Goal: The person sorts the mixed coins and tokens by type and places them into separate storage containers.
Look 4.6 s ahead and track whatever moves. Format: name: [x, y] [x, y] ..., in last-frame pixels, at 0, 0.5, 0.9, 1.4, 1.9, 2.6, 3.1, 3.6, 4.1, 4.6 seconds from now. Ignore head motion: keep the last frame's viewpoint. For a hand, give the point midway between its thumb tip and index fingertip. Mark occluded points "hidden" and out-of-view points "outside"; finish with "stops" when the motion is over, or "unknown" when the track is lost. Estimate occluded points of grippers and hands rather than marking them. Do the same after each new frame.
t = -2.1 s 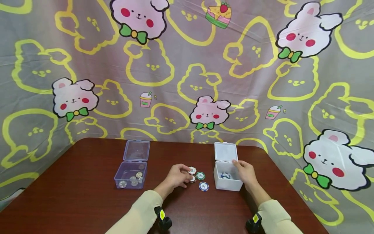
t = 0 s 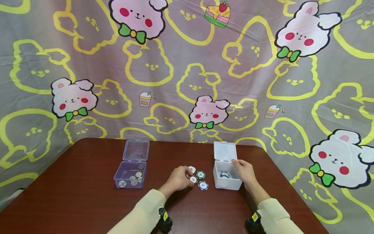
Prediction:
black-rimmed poker chip: [193, 180] [192, 180] [192, 181] [192, 180] [196, 177] [204, 176] [212, 175] [217, 173] [220, 171] hidden
left hand: [192, 182] [190, 181] [189, 180] [190, 179] [194, 176] [202, 175] [209, 175] [215, 173] [217, 170] [214, 175]

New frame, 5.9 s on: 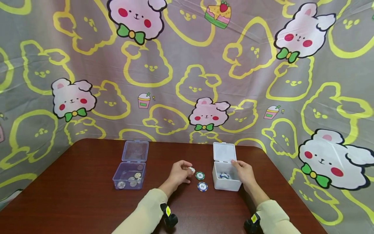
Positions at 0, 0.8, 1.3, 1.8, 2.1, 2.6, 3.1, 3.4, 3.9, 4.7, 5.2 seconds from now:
white poker chip: [192, 170] [191, 170] [191, 172] [191, 172] [192, 172] [192, 171] [191, 173] [195, 174] [204, 175] [216, 175] [219, 173]
left hand: [192, 170] [192, 171] [192, 172] [192, 173] [193, 173] [193, 173] [192, 174] [196, 174] [204, 175] [217, 173] [220, 171]

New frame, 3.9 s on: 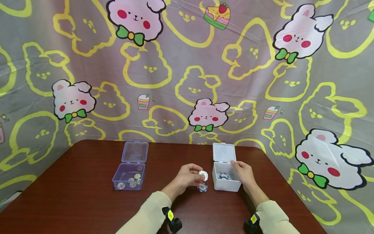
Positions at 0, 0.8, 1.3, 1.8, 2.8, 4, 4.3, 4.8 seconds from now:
white poker chip: [203, 175] [216, 176] [219, 173] [223, 171] hidden hidden hidden hidden
left hand: [204, 175] [217, 173] [219, 172] [221, 169] [205, 175] [203, 186] [204, 187] [204, 189]

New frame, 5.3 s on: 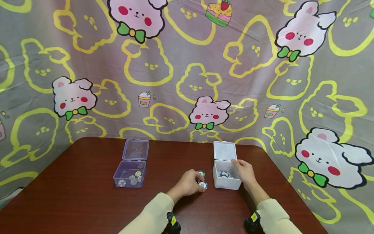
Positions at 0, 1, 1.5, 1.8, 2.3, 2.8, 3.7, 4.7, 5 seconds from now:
blue-rimmed poker chip: [203, 185] [203, 186] [202, 187] [204, 185] [209, 178] [216, 174] [223, 170] hidden hidden
left hand: [204, 187] [202, 187] [202, 186] [204, 184] [208, 175] [214, 171] [220, 168] [209, 174] [204, 172]

